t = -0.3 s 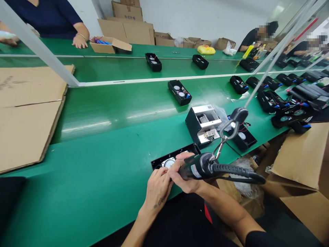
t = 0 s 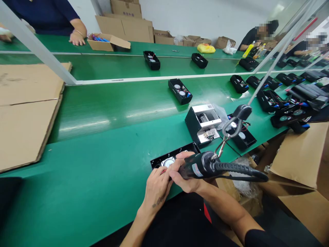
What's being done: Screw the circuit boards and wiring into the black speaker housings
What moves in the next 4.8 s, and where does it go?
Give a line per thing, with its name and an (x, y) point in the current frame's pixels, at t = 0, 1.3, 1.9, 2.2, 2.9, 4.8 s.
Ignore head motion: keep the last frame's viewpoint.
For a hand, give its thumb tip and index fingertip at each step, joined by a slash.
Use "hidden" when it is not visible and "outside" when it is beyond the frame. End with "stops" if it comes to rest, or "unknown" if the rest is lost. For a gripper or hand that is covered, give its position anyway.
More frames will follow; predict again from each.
black electric screwdriver: (199, 166) (224, 117) (234, 162) (221, 165) hidden (218, 129)
black speaker housing: (175, 162) (187, 165) (176, 167) (175, 167) (171, 166) (173, 160)
left hand: (172, 174)/(173, 167) (177, 181)/(176, 174) (180, 175)/(179, 175) (180, 175)/(178, 175) (181, 174)/(178, 177) (165, 174)/(165, 179)
right hand: (171, 171)/(172, 160) (211, 122)/(215, 119) (201, 166)/(203, 150) (190, 168)/(190, 154) unknown

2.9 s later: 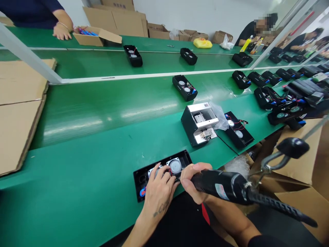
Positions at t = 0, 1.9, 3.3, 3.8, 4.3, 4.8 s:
black speaker housing: (163, 175) (167, 167) (158, 88) stops
black speaker housing: hidden (58, 175) (70, 177) (155, 177) (167, 170) (167, 169)
left hand: (176, 179)/(174, 181) (160, 178)/(161, 184) (70, 205)/(75, 195) (168, 200)/(168, 194) (152, 179)/(157, 178) (159, 186)/(158, 179)

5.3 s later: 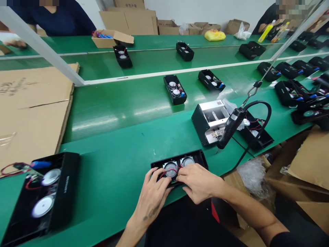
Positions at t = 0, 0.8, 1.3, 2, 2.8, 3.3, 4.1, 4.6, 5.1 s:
black electric screwdriver: (231, 128) (231, 128) (231, 128) (240, 139) (242, 133) (219, 176) (195, 180) (280, 130) (242, 126)
black speaker housing: (179, 169) (176, 159) (177, 159) (180, 169) (183, 165) (181, 163) (176, 167) (173, 170) (172, 171)
left hand: (170, 183)/(171, 180) (170, 171)/(166, 161) (171, 173)/(167, 161) (173, 180)/(173, 178) (179, 174)/(177, 170) (178, 173)/(181, 169) unknown
right hand: (185, 188)/(180, 182) (175, 171)/(169, 160) (175, 171)/(171, 162) (222, 140)/(225, 133) (221, 138)/(223, 127) (180, 184)/(182, 163) (171, 183)/(173, 172) (242, 126)/(244, 116) (223, 131)/(222, 124)

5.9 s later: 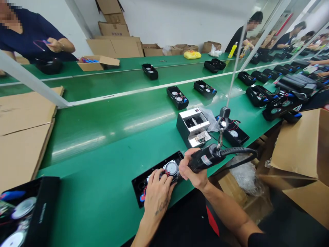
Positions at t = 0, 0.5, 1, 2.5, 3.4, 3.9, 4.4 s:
black electric screwdriver: (204, 158) (207, 159) (218, 167) (191, 172) (204, 136) stops
black speaker housing: (159, 178) (160, 178) (161, 179) (158, 183) (146, 136) (139, 108) (139, 108)
right hand: (180, 166)/(186, 156) (182, 166)/(188, 156) (189, 174)/(193, 164) (171, 179)/(178, 169) (190, 168)/(191, 159) (190, 167)/(189, 164) (190, 167)/(187, 167)

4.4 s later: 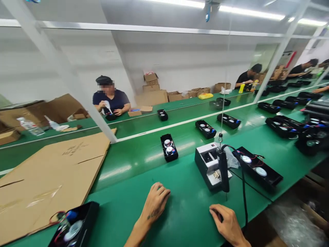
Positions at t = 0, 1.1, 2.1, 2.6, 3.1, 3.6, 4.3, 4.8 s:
black speaker housing: (76, 228) outside (186, 219) (182, 215) (185, 222) (186, 215) (187, 217) (186, 209)
green circuit board with wires: (64, 222) (64, 222) (178, 228) (190, 214) (189, 220) (188, 236) (188, 239) hidden
left hand: (167, 191)/(169, 192) outside (167, 240)/(169, 232) (170, 234)/(169, 224) (170, 221)/(173, 239) outside/(182, 234) (180, 240)/(186, 235) (181, 221)/(177, 206)
right hand: (214, 209)/(211, 209) (214, 217)/(215, 209) (212, 217)/(204, 196) (189, 214)/(184, 210) (189, 228)/(183, 218) (199, 242)/(193, 244) outside/(193, 246) (188, 220)/(183, 211)

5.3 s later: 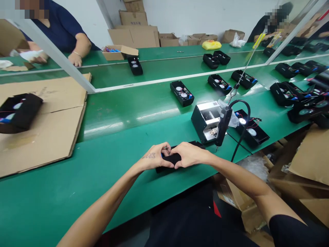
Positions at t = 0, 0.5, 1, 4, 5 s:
black electric screwdriver: (224, 126) (224, 126) (224, 126) (195, 163) (219, 146)
left hand: (173, 167)/(169, 154) (173, 165)/(168, 152) (173, 167)/(167, 157) (178, 173)/(182, 162) (177, 171)/(175, 161)
right hand: (175, 169)/(171, 158) (175, 164)/(174, 159) (174, 168)/(177, 159) (172, 168)/(176, 160) (190, 151)/(191, 143)

